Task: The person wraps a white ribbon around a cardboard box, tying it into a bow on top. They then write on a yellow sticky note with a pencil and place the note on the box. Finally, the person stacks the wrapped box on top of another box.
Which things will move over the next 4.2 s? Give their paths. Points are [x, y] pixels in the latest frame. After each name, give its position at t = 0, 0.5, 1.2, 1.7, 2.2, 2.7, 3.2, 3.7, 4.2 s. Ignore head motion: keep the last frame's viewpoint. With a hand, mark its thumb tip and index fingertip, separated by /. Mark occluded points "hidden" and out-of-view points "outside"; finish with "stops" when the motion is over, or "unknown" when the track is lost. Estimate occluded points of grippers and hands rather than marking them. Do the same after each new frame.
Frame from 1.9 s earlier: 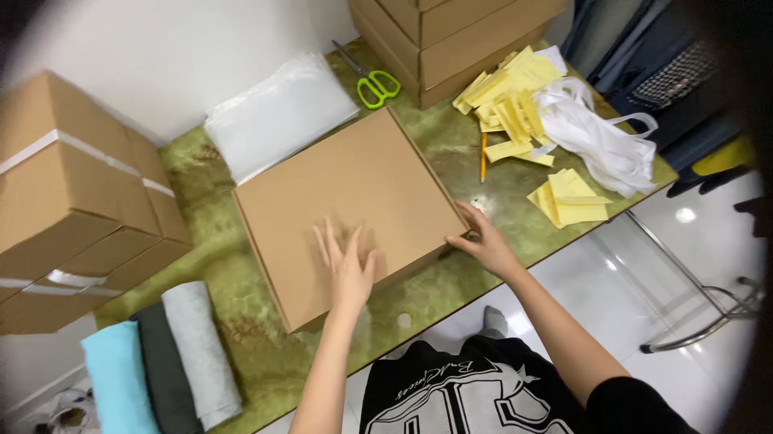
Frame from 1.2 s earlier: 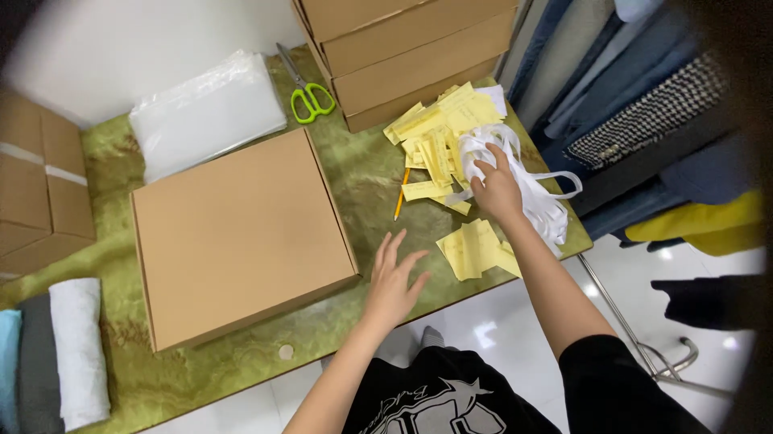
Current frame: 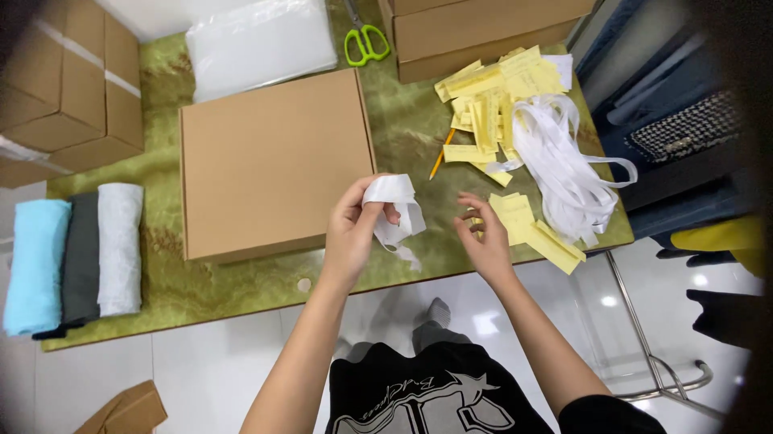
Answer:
white ribbon: [396, 211] [252, 311] [189, 402] outside outside outside outside outside outside
left hand: [382, 195]/[395, 178] [142, 324]/[148, 293] outside/[178, 412] outside/[196, 430] outside outside/[118, 428] outside outside outside
right hand: [455, 221]/[458, 201] [337, 284]/[334, 284] outside/[138, 413] outside/[91, 428] [141, 432]/[132, 394] outside outside/[102, 430] outside/[85, 368] [228, 365]/[264, 388]

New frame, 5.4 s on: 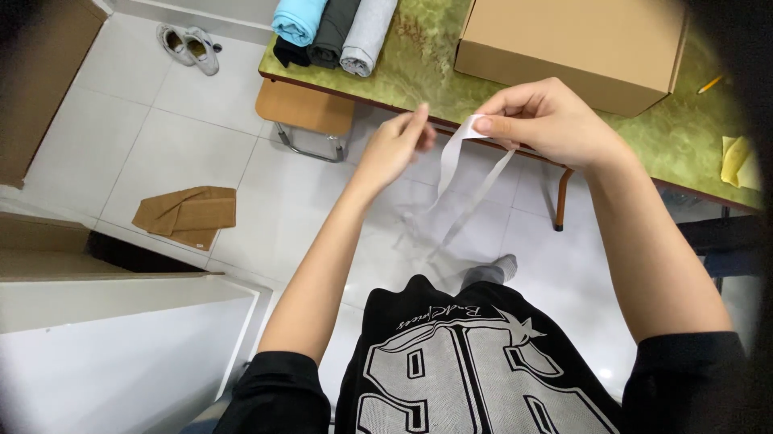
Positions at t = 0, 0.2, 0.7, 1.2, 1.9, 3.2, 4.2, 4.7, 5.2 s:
flat brown cardboard box: [572, 39] [572, 39] [572, 39] [572, 39] [572, 39] [577, 16] outside outside outside
white ribbon: [464, 142] [469, 133] [538, 135] [593, 71] [587, 13] [579, 9] [698, 34] [695, 19] [642, 44]
left hand: [426, 106]/[433, 141] [473, 98]/[483, 98] [479, 131]/[469, 135] [492, 41]/[480, 53] outside outside outside outside outside
right hand: [475, 126]/[469, 133] [466, 130]/[462, 133] [599, 142]/[604, 157] [707, 96]/[705, 110] [705, 41]/[696, 56] [685, 31]/[677, 41] [713, 28]/[726, 21] outside/[731, 6] [683, 27]/[668, 34]

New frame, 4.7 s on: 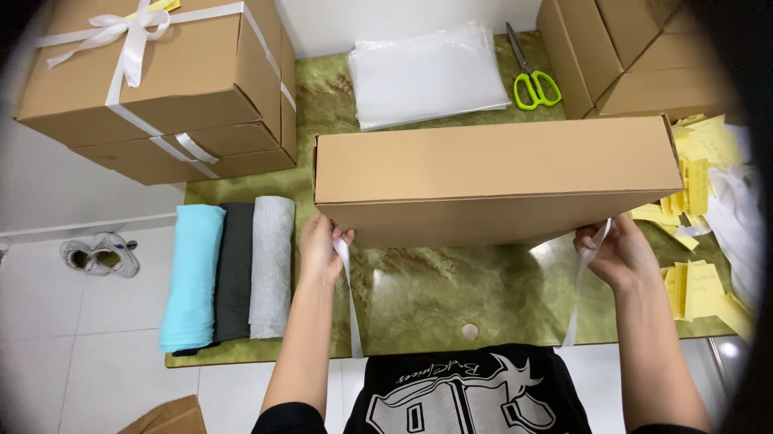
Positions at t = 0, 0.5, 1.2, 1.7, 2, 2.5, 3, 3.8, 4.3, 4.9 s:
white ribbon: [587, 256] [549, 281] [471, 252] [473, 257] [475, 262] [470, 272] [466, 277] [486, 223] [482, 258] [489, 248]
left hand: [332, 211]/[333, 214] [345, 236]/[347, 239] [479, 251]/[473, 245] [483, 258]/[479, 258] [478, 268]/[482, 258] [455, 284]/[458, 264] [446, 303]/[469, 306] outside [479, 259]/[462, 232] [510, 232]/[497, 230]
right hand: [602, 202]/[610, 215] [576, 240]/[565, 246] [467, 263]/[470, 265] [482, 270]/[482, 264] [478, 270]/[482, 266] [475, 273]/[478, 272] [473, 269]/[477, 276] [476, 267]/[482, 277] [480, 261]/[487, 275] [480, 258]/[481, 273]

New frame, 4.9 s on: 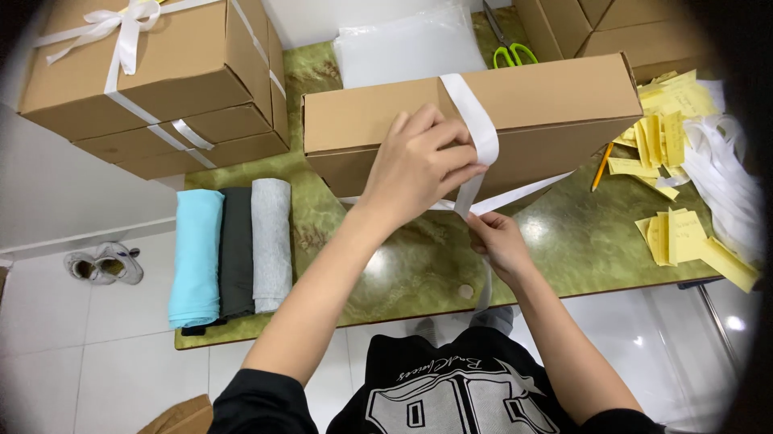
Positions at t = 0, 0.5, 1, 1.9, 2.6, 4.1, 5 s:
flat brown cardboard box: [471, 135] [471, 135] [471, 135] [473, 139] [443, 138] [435, 239] [444, 197]
white ribbon: [467, 195] [462, 188] [460, 179] [454, 186] [434, 188] [410, 166] [438, 191]
left hand: [479, 165]/[466, 164] [466, 124]/[444, 127] [464, 105]/[443, 111] [480, 157]/[465, 81] [414, 105]/[406, 50] [412, 290]/[419, 198] [462, 274]/[476, 260]
right hand: [465, 214]/[466, 229] [458, 214]/[450, 216] [445, 206]/[437, 210] [443, 203]/[438, 216] [458, 237]/[454, 238] [456, 71]/[429, 69] [454, 188]/[448, 184]

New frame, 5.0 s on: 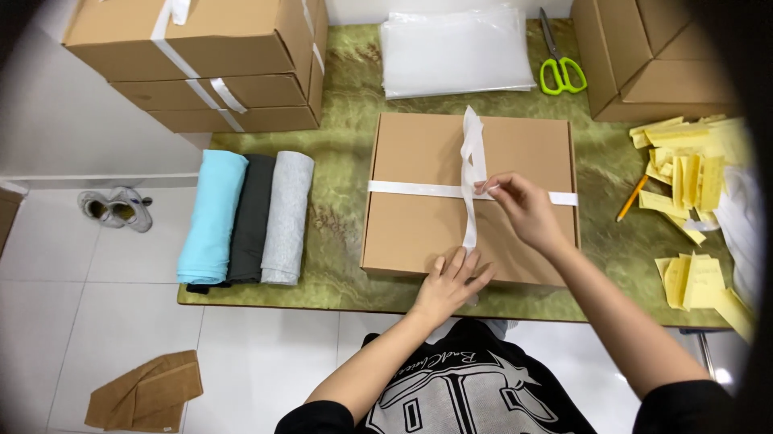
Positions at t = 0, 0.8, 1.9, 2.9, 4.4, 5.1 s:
flat brown cardboard box: [471, 197] [474, 177] stops
white ribbon: [470, 189] [481, 186] [481, 191] [474, 188] [477, 190] [478, 176]
left hand: [477, 276]/[494, 265] [477, 232]/[495, 206] [473, 232]/[484, 212] [471, 232]/[483, 211] [473, 217]/[463, 215] [467, 200]/[458, 200]
right hand: [487, 189]/[482, 184] [503, 246]/[490, 240] [513, 270]/[509, 263] [455, 124]/[459, 113] [480, 226]/[486, 228] [484, 210]/[484, 210]

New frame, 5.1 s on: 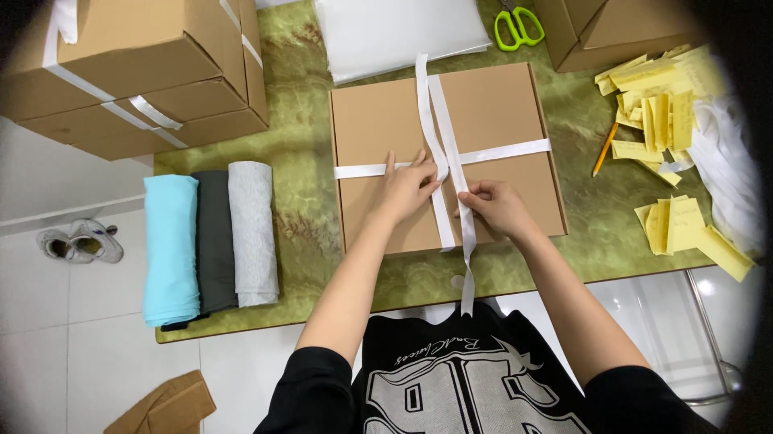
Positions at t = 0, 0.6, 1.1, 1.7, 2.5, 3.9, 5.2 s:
white ribbon: [447, 162] [442, 156] [444, 152] [430, 150] [432, 151] [438, 157] [440, 158]
left hand: [439, 187]/[430, 189] [436, 175]/[426, 177] [433, 170]/[413, 142] [426, 171]/[411, 144] [431, 172]/[421, 145] [440, 208]/[424, 183] [445, 197]/[434, 192]
right hand: [458, 198]/[458, 197] [449, 221]/[451, 214] [478, 267]/[475, 264] [460, 89]/[463, 90] [438, 122]/[441, 120] [490, 237]/[481, 235] [434, 147]/[431, 137]

